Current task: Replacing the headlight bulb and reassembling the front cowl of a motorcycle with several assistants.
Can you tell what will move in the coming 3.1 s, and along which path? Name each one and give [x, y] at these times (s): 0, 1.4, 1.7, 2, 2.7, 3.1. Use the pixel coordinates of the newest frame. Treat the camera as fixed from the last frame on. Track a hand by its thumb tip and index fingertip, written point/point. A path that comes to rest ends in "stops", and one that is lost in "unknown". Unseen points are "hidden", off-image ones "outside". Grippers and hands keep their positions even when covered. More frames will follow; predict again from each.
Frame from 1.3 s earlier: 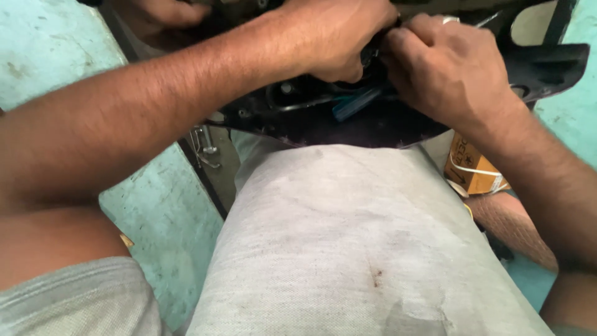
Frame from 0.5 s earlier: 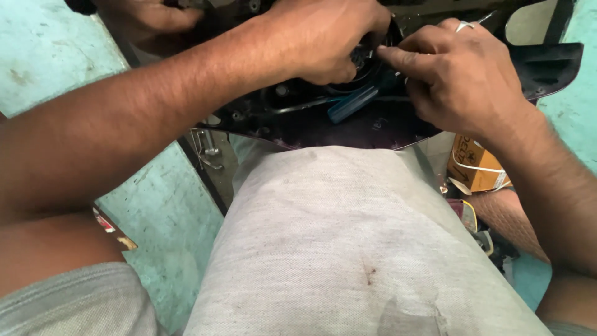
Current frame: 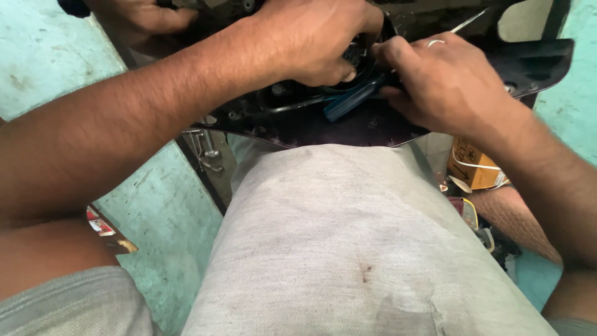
blue-handled screwdriver: [360, 96] [390, 77] [416, 85] [533, 24] [479, 20] [477, 25]
left hand: [346, 75]/[367, 36] [344, 67]/[365, 37] stops
right hand: [386, 94]/[382, 52] [425, 73]/[390, 50] [462, 78]/[420, 50] [453, 73]/[414, 45] [465, 32]/[451, 12] [469, 35]/outside

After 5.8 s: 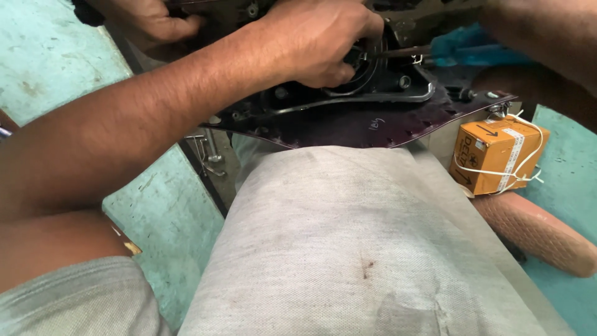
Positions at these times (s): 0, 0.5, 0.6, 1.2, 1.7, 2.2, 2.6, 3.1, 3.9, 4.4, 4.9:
blue-handled screwdriver: hidden hidden hidden [434, 43] [456, 22] [454, 10] hidden hidden hidden hidden hidden
left hand: [343, 69]/[371, 35] [343, 67]/[370, 33] [343, 65]/[370, 34] [347, 76]/[374, 44] [349, 69]/[373, 38] [351, 68]/[373, 37] [347, 73]/[370, 39] [355, 69]/[377, 37] [353, 68]/[388, 32] stops

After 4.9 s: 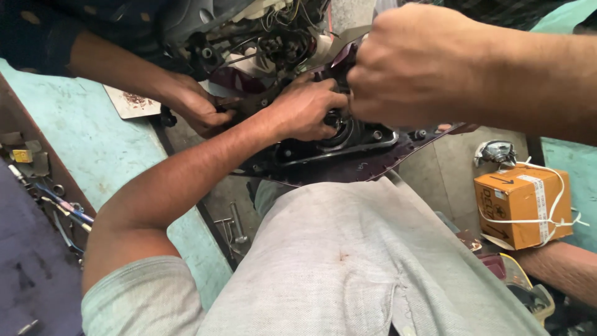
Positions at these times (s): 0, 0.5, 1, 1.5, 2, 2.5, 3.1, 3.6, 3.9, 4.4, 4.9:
right hand: [389, 99]/[405, 94] [389, 93]/[405, 89] [359, 106]/[366, 87] [389, 73]/[394, 104] [392, 67]/[372, 99] [384, 92]/[369, 114] [406, 66]/[398, 91] [398, 60]/[377, 101] [396, 68]/[371, 103] [404, 65]/[374, 92] [396, 59]/[372, 90]

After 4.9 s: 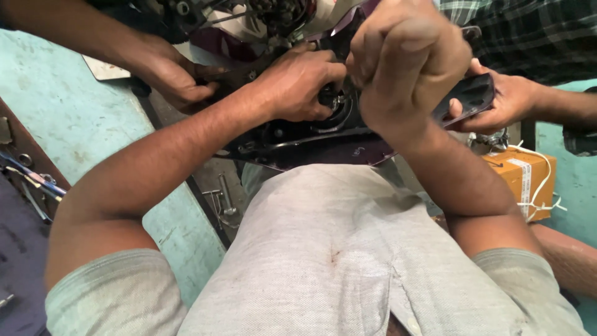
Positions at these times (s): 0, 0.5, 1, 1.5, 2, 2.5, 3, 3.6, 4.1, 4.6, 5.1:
right hand: [403, 44]/[373, 79] [437, 55]/[379, 83] [419, 34]/[370, 51] [405, 65]/[369, 71] [406, 30]/[368, 53] [403, 66]/[373, 66] [392, 68]/[369, 53] [412, 46]/[381, 40] [424, 58]/[409, 93] [410, 37]/[395, 85] [414, 46]/[388, 87]

